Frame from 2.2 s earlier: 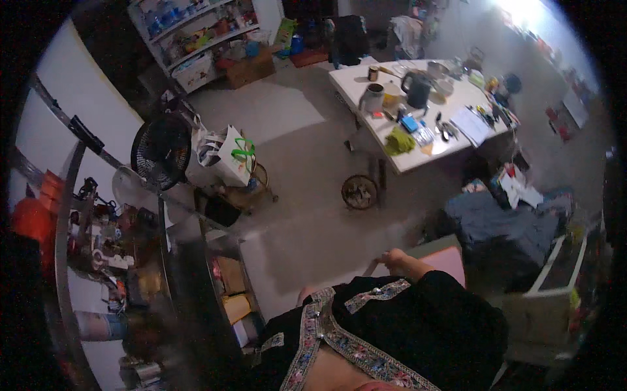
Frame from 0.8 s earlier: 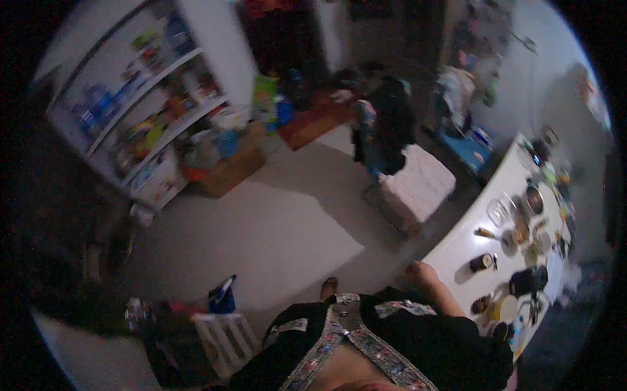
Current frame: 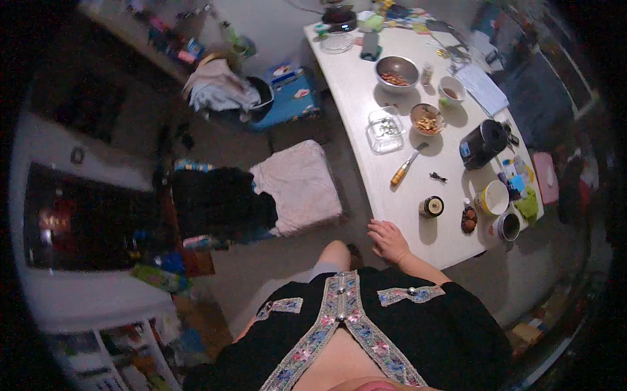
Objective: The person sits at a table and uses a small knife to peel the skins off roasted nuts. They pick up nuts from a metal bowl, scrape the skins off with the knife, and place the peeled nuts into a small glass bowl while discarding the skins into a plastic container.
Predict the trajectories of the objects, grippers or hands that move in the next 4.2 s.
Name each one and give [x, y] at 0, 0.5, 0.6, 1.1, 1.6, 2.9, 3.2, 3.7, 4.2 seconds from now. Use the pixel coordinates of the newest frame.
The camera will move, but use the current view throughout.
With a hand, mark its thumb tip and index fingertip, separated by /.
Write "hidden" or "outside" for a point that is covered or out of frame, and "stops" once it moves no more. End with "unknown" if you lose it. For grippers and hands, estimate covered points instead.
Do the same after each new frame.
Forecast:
curved knife with wooden handle: [407, 166] [407, 166] [407, 166] [407, 166] [407, 166] [420, 102] [412, 114] [407, 110] [405, 109]
small round brown nut: hidden [389, 103] [389, 103] [389, 103] [389, 103] [403, 99] [404, 103] [402, 103] [401, 109]
left hand: [299, 288]/[298, 287] [278, 184]/[272, 183] [293, 162]/[286, 160] [330, 121]/[332, 118] [349, 113]/[350, 109] [403, 96]/[414, 98] [401, 105]/[411, 104] [399, 106]/[405, 104] [396, 111]/[403, 110]
right hand: [376, 245]/[372, 234] [373, 237]/[369, 224] [377, 235]/[373, 223] [379, 211]/[383, 209] [389, 199]/[392, 199] [415, 108]/[415, 107] [409, 117]/[409, 116] [403, 114]/[405, 112] [400, 113]/[402, 113]

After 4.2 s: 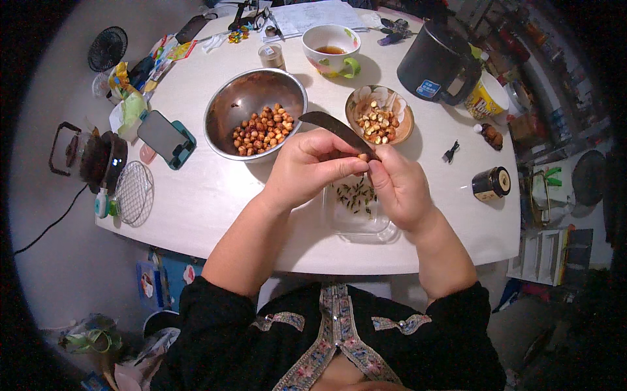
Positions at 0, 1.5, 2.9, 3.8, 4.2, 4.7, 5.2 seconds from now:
curved knife with wooden handle: [364, 149] [393, 136] [422, 125] [391, 138] [399, 131] [403, 129] [401, 134]
small round brown nut: [362, 157] [366, 159] [356, 144] [371, 155] stops
left hand: [356, 169]/[356, 153] [364, 164]/[374, 135] [356, 149]/[357, 126] [367, 164]/[372, 129] [367, 159]/[366, 126] [362, 154]/[364, 125] [361, 151]/[370, 133]
right hand: [371, 165]/[368, 160] [375, 156]/[375, 145] [395, 140]/[402, 130] [374, 160]/[380, 152] [378, 155]/[381, 151] [383, 157]/[384, 146] [378, 161]/[383, 149]

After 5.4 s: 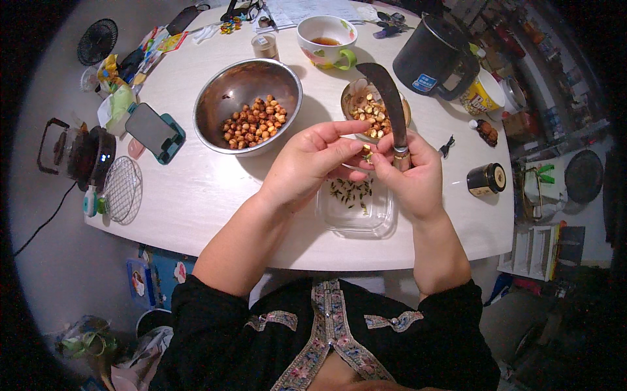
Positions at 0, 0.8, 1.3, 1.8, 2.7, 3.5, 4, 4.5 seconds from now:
curved knife with wooden handle: [399, 132] [382, 148] [394, 135] [438, 117] [405, 119] [369, 137] [363, 139] [359, 144]
small round brown nut: [366, 152] [353, 128] [350, 127] hidden hidden hidden hidden hidden
small round brown nut: hidden hidden hidden hidden hidden [352, 126] [352, 135] [354, 141]
left hand: [356, 142]/[366, 127] [346, 129]/[346, 114] [346, 128]/[345, 109] [375, 114]/[376, 97] [303, 161]/[310, 145] [344, 130]/[356, 113] [345, 141]/[357, 123] [351, 147]/[355, 129]
right hand: [374, 158]/[379, 146] [369, 171]/[370, 162] [374, 161]/[380, 153] [410, 122]/[413, 131] [387, 130]/[388, 130] [371, 151]/[370, 146] [366, 153]/[368, 145] [366, 156]/[368, 144]

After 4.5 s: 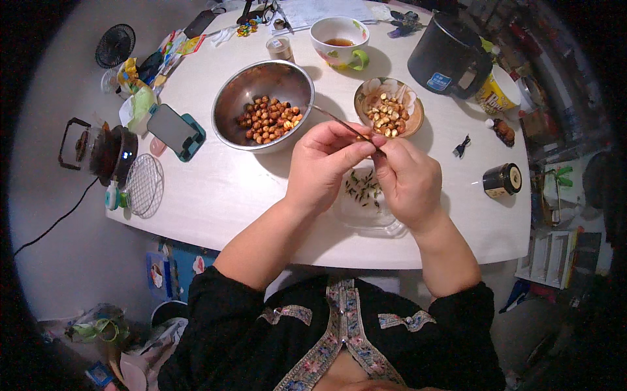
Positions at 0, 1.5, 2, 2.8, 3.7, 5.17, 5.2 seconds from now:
curved knife with wooden handle: [370, 143] [434, 117] [406, 130] [405, 130] [408, 127] [403, 134] [403, 134]
small round brown nut: [364, 140] [377, 137] [376, 147] [379, 155] [379, 152] [376, 144] [376, 144]
left hand: [362, 146]/[366, 128] [371, 145]/[379, 125] [373, 152]/[382, 128] [371, 156]/[376, 150] [373, 154]/[383, 139] [366, 150]/[365, 143] [366, 150]/[365, 142]
right hand: [377, 154]/[379, 143] [403, 133]/[406, 117] [382, 153]/[385, 141] [383, 157]/[386, 147] [387, 150]/[387, 145] [382, 154]/[386, 144] [382, 154]/[386, 145]

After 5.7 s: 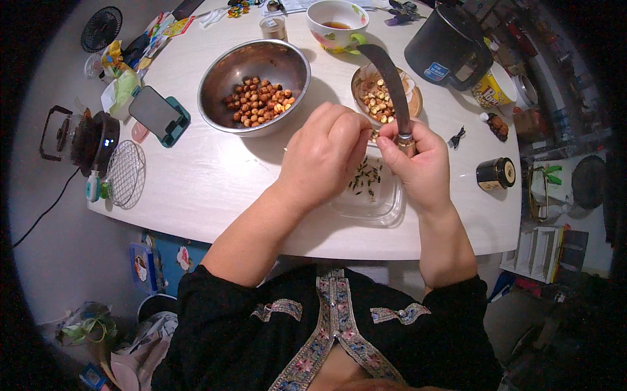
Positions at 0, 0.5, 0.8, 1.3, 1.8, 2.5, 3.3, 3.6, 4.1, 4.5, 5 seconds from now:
curved knife with wooden handle: [403, 119] [408, 116] [445, 101] [435, 100] [422, 98] [409, 92] [407, 99] [397, 101] [384, 128] [380, 132] [378, 132]
handful of brown nuts: hidden hidden hidden hidden hidden [278, 86] [324, 85] [338, 113] [334, 117] [336, 124] [334, 124]
left hand: [364, 133]/[361, 129] [359, 125]/[358, 126] [368, 145]/[367, 143] [357, 161]/[366, 155] [328, 119]/[337, 104] [273, 97]/[279, 87] [308, 54]/[328, 70] [350, 80]/[365, 78] [352, 119]/[357, 107] [358, 136]/[362, 119] [365, 135]/[368, 124]
right hand: [380, 144]/[383, 137] [384, 139]/[385, 132] [420, 106]/[424, 104] [417, 103]/[417, 97] [408, 106]/[406, 104] [399, 106]/[400, 104] [397, 111]/[396, 112] [401, 120]/[393, 115] [386, 141]/[385, 140] [382, 147]/[383, 146] [378, 145]/[380, 138]

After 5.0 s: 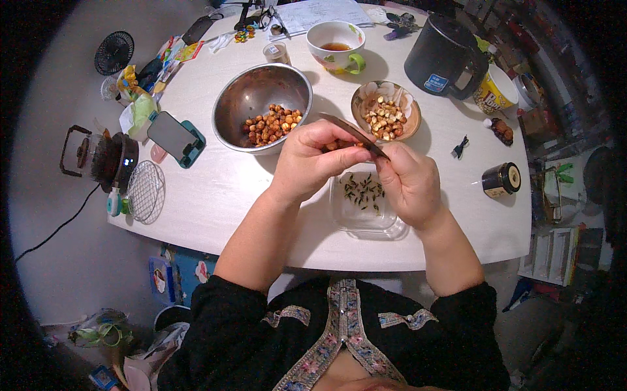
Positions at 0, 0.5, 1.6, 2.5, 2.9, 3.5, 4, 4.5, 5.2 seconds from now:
curved knife with wooden handle: [375, 150] [373, 145] [384, 132] [410, 100] [412, 103] [417, 105] [416, 107] [412, 108] [407, 119]
handful of brown nuts: [333, 146] [336, 148] [341, 149] [355, 117] [357, 122] hidden hidden hidden hidden
left hand: [363, 154]/[365, 143] [365, 150]/[364, 138] [370, 144]/[368, 132] [383, 115]/[385, 104] [383, 120]/[388, 112] [383, 119]/[390, 112] [385, 126]/[391, 108] [386, 134]/[395, 117] [369, 113]/[374, 100]
right hand: [376, 162]/[377, 155] [379, 160]/[378, 142] [386, 145]/[381, 132] [393, 108]/[390, 110] [395, 116]/[394, 118] [396, 117]/[398, 120] [395, 123]/[399, 118] [396, 126]/[401, 123] [390, 145]/[389, 145]

